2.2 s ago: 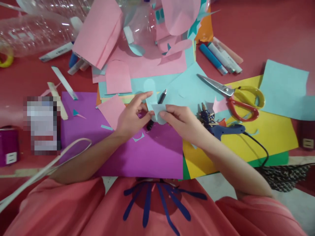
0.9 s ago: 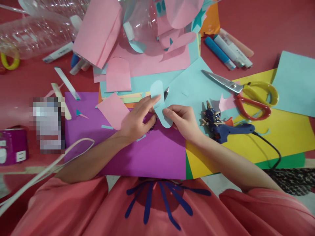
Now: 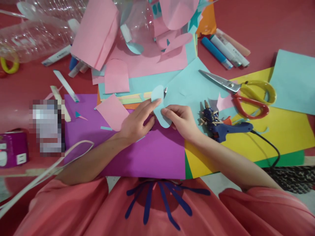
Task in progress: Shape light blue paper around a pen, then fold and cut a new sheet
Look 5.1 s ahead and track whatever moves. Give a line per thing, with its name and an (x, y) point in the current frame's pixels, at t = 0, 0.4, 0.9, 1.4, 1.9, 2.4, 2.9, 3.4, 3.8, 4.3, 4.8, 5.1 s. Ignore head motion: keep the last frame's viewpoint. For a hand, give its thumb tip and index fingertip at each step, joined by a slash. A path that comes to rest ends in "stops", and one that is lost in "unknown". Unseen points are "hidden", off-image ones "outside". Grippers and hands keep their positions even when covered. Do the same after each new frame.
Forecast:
light blue rounded paper strip: (160, 108) (160, 109) (161, 110) (158, 112) (161, 121) (161, 120) (160, 120) (162, 117) (160, 111) (159, 109) stops
left hand: (151, 116)/(162, 98) (151, 115)/(161, 100) (152, 116)/(164, 102) (147, 106)/(148, 106) (156, 114)/(158, 113) (156, 115)/(157, 113) (153, 114)/(155, 114) (154, 111)/(154, 112) (155, 110)/(150, 111) (154, 110)/(147, 108) (152, 107)/(145, 113) (152, 108)/(146, 114)
right hand: (157, 108)/(168, 122) (156, 108)/(168, 122) (158, 109)/(169, 122) (157, 112)/(165, 121) (160, 113)/(161, 121) (161, 115)/(158, 121) (160, 116)/(157, 120) (161, 114)/(159, 120) (167, 107)/(163, 108) (167, 106)/(165, 97) (163, 106)/(166, 116) (163, 107)/(165, 113)

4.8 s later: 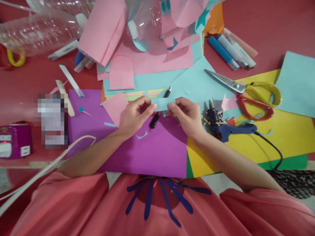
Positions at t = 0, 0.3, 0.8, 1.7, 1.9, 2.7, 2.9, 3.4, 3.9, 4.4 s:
light blue rounded paper strip: (162, 105) (163, 105) (159, 117) (160, 115) (160, 116) (161, 114) (161, 114) (162, 117) (162, 116) (161, 120)
left hand: (156, 104)/(149, 111) (156, 105)/(149, 112) (159, 111)/(156, 114) (158, 113)/(158, 115) (158, 113)/(158, 116) (158, 110)/(156, 111) (160, 113)/(158, 113) (161, 113)/(159, 116) (159, 111)/(158, 114) (161, 114)/(159, 117)
right hand: (168, 103)/(170, 114) (167, 104)/(168, 111) (159, 116)/(162, 121) (159, 115)/(159, 119) (159, 115)/(159, 120) (159, 114)/(162, 115) (162, 112)/(163, 114) (162, 113)/(162, 118) stops

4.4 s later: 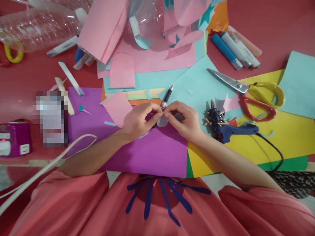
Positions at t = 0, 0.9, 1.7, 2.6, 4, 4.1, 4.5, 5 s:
light blue rounded paper strip: (162, 119) (162, 116) (163, 107) (160, 107) (163, 112) (162, 110) (160, 108) (162, 111)
left hand: (162, 113)/(160, 116) (160, 110)/(158, 113) (156, 109)/(160, 101) (157, 101)/(156, 107) (163, 109)/(154, 116) (163, 108)/(151, 117) (159, 106)/(146, 117) (160, 109)/(147, 119)
right hand: (164, 113)/(164, 118) (162, 113)/(163, 116) (161, 107)/(170, 116) (156, 117)/(168, 122) (160, 109)/(167, 115) (163, 107)/(167, 114) (159, 110)/(167, 117) (158, 110)/(171, 120)

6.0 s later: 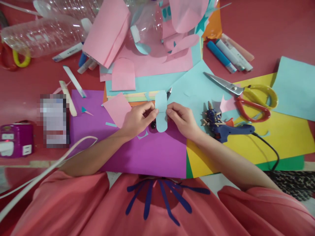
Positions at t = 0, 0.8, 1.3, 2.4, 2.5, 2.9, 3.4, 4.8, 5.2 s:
light blue rounded paper strip: (161, 111) (161, 108) (158, 104) (162, 107) (162, 107) (160, 108) (163, 114) (164, 112) (165, 111)
left hand: (158, 110)/(148, 118) (158, 108)/(149, 109) (161, 114)/(157, 112) (156, 109)/(158, 105) (156, 109)/(159, 107) (161, 107)/(155, 110) (160, 114)/(156, 109) (165, 111)/(153, 120) (166, 112)/(151, 121)
right hand: (164, 109)/(169, 117) (163, 114)/(169, 116) (155, 122)/(161, 116) (161, 113)/(165, 106) (161, 112)/(164, 108) (165, 109)/(166, 108) (163, 108)/(170, 94) (168, 102)/(172, 113) (169, 102)/(172, 114)

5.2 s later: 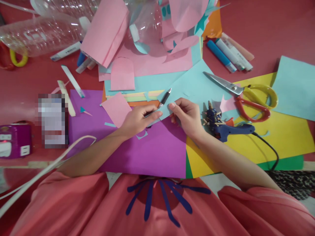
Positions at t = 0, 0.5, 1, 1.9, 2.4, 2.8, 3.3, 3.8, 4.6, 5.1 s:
light blue rounded paper strip: (164, 111) (165, 111) (164, 111) (163, 112) (163, 112) (163, 111) (163, 113) (162, 113) (160, 110) (157, 111)
left hand: (165, 112)/(150, 121) (163, 113)/(154, 119) (161, 114)/(151, 122) (161, 113)/(153, 119) (162, 114)/(154, 120) (161, 111)/(152, 120) (161, 113)/(151, 121) (163, 112)/(150, 120) (158, 107)/(150, 116) (162, 108)/(156, 115)
right hand: (168, 102)/(171, 114) (170, 101)/(172, 112) (171, 101)/(171, 112) (159, 113)/(172, 119) (159, 112)/(174, 120) (158, 112)/(172, 118) (158, 112)/(173, 119) (158, 112)/(172, 119) (156, 115)/(170, 122) (156, 118)/(168, 125)

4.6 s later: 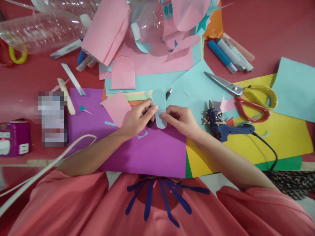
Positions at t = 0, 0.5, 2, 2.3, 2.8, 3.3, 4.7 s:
left hand: (159, 107)/(150, 116) (163, 108)/(156, 115) (160, 112)/(150, 118) (160, 113)/(150, 119) (160, 112)/(151, 119) (160, 112)/(151, 119) (164, 114)/(151, 106)

